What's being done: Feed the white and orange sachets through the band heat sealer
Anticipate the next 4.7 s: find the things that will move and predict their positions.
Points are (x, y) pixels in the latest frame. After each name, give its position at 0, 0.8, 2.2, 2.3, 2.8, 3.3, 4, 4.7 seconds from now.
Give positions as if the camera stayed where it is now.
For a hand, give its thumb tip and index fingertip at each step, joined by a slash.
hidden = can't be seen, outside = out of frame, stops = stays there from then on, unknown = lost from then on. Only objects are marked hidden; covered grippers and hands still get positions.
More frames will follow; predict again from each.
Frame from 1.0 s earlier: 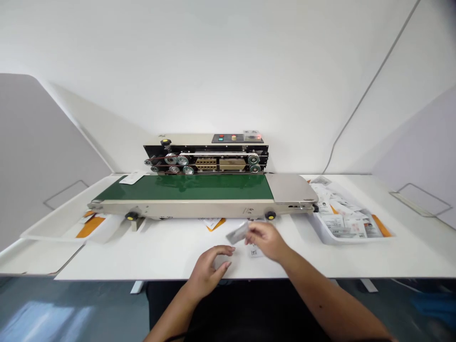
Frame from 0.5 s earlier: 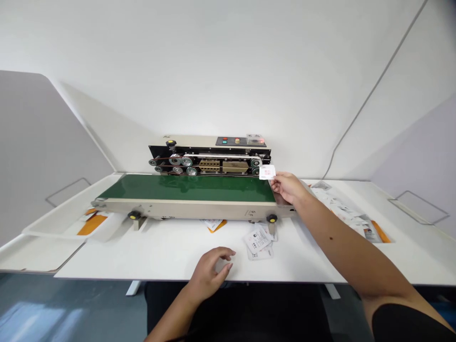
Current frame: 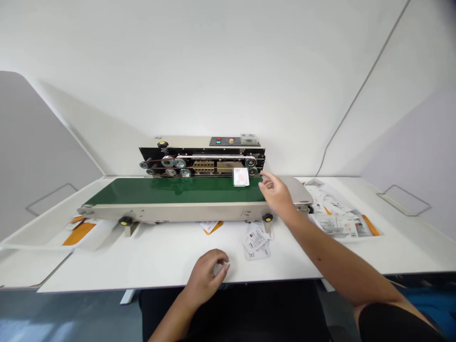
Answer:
white printed sachet: (256, 237) (256, 241) (257, 171) (253, 173) (233, 172) stops
white printed sachet: hidden hidden (256, 249) (256, 249) (245, 258) (232, 270) (252, 270) (259, 240)
left hand: (225, 264)/(227, 262) (226, 260)/(227, 250) (224, 262)/(226, 258) (224, 263)/(226, 259) (227, 264)/(229, 262) (241, 283)/(240, 255) (241, 283)/(242, 250) (235, 278)/(229, 245)
right hand: (260, 187)/(259, 179) (257, 244)/(246, 237) (264, 175)/(262, 172) (263, 176)/(262, 172) (242, 290)/(233, 251) (242, 283)/(229, 278) (243, 270)/(242, 255) (261, 233)/(255, 233)

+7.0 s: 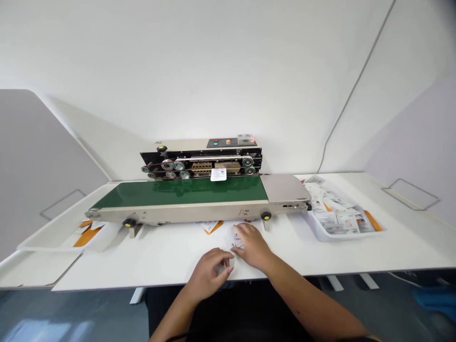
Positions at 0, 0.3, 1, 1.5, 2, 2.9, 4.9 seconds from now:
white printed sachet: (237, 236) (227, 249) (228, 254) (233, 256) (234, 257) (261, 169) (200, 174)
left hand: (230, 266)/(233, 259) (225, 255)/(225, 241) (217, 251)/(216, 251) (221, 254)/(222, 245) (222, 254)/(221, 255) (220, 255)/(221, 253) unknown
right hand: (233, 249)/(232, 229) (236, 248)/(226, 246) (234, 245)/(231, 242) (238, 247)/(234, 244) (239, 247)/(239, 244) (265, 174)/(266, 171) (128, 291)/(142, 284)

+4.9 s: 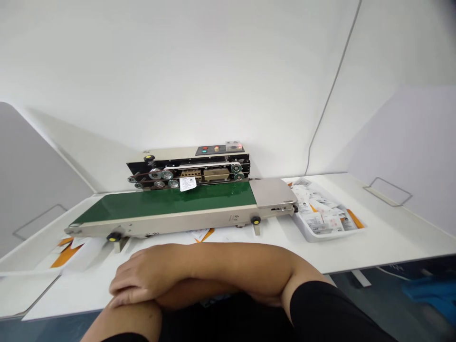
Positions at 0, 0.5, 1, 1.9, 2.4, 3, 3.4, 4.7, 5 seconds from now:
white printed sachet: (228, 239) (228, 239) (228, 239) (230, 251) (232, 260) (232, 253) (249, 247) (211, 183) (211, 183)
orange sachet: (207, 235) (207, 235) (207, 235) (207, 235) (207, 235) (207, 235) (207, 235) (212, 240) (219, 242)
white printed sachet: (199, 234) (199, 234) (199, 234) (199, 234) (199, 234) (199, 234) (199, 234) (206, 237) (212, 244)
right hand: (107, 311)/(124, 303) (123, 304)/(118, 310) (111, 322)/(124, 302) (225, 263)/(223, 263) (231, 269)/(223, 245) (240, 251)/(234, 241) (256, 241)/(251, 240) (229, 252)/(222, 253) (228, 257)/(220, 255)

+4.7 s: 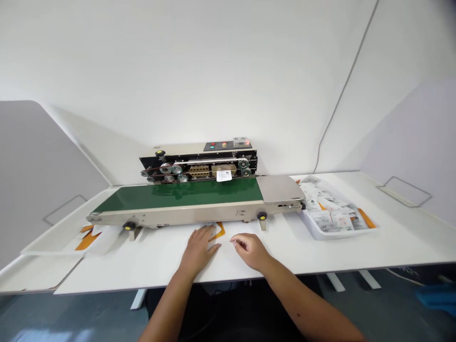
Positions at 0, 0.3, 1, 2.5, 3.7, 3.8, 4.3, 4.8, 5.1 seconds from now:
orange sachet: (219, 232) (226, 234) hidden (231, 240) (250, 177) (249, 177) (243, 172) (213, 174) (213, 174)
white printed sachet: (212, 229) (219, 235) (220, 248) (208, 239) (210, 241) (210, 241) (211, 241) (220, 246) (219, 248)
left hand: (218, 243)/(217, 228) (219, 245)/(221, 233) (214, 250)/(221, 248) (207, 239)/(206, 231) (207, 243)/(208, 235) (207, 243)/(208, 235) (206, 243)/(208, 235) (212, 249)/(216, 240) (213, 249)/(212, 245)
right hand: (235, 244)/(228, 244) (234, 248)/(227, 246) (231, 248)/(223, 244) (236, 242)/(239, 232) (254, 172)/(258, 170) (253, 171)/(259, 169) (250, 162)/(259, 162) (227, 247)/(221, 234) (227, 245)/(222, 243)

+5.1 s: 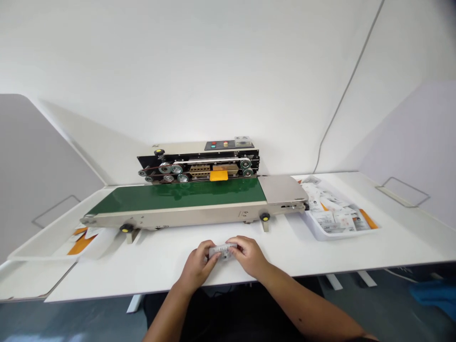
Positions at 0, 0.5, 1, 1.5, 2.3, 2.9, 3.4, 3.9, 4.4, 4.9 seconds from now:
white printed sachet: (222, 252) (226, 254) (223, 246) (270, 169) (241, 171) (176, 174) stops
bunch of white and orange sachets: hidden hidden hidden hidden hidden (325, 197) (324, 202) (324, 204) stops
left hand: (216, 253)/(214, 248) (216, 252)/(218, 240) (214, 250)/(211, 254) (220, 260)/(225, 246) (222, 261)/(226, 255) (226, 262)/(229, 258) stops
right hand: (230, 249)/(225, 246) (230, 250)/(233, 245) (228, 256)/(228, 242) (271, 175)/(271, 174) (244, 170)/(247, 171) (319, 194)/(320, 182) (321, 210)/(319, 195) (325, 221)/(317, 202) (316, 218)/(312, 206) (306, 219)/(303, 205)

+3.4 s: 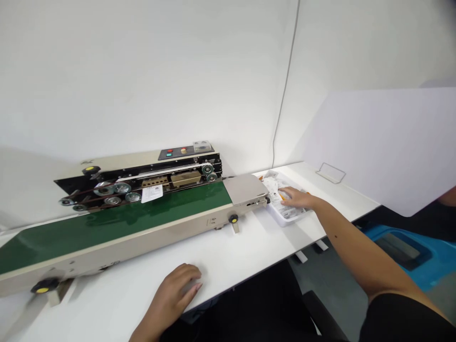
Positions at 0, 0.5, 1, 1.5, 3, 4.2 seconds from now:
bunch of white and orange sachets: (282, 195) (282, 197) (281, 199) (280, 200) (276, 182) (287, 190)
right hand: (280, 203)/(278, 189) (285, 212)/(277, 196) (277, 211)/(274, 200) (270, 214)/(266, 202) (281, 189)/(284, 180) (293, 182)/(300, 176)

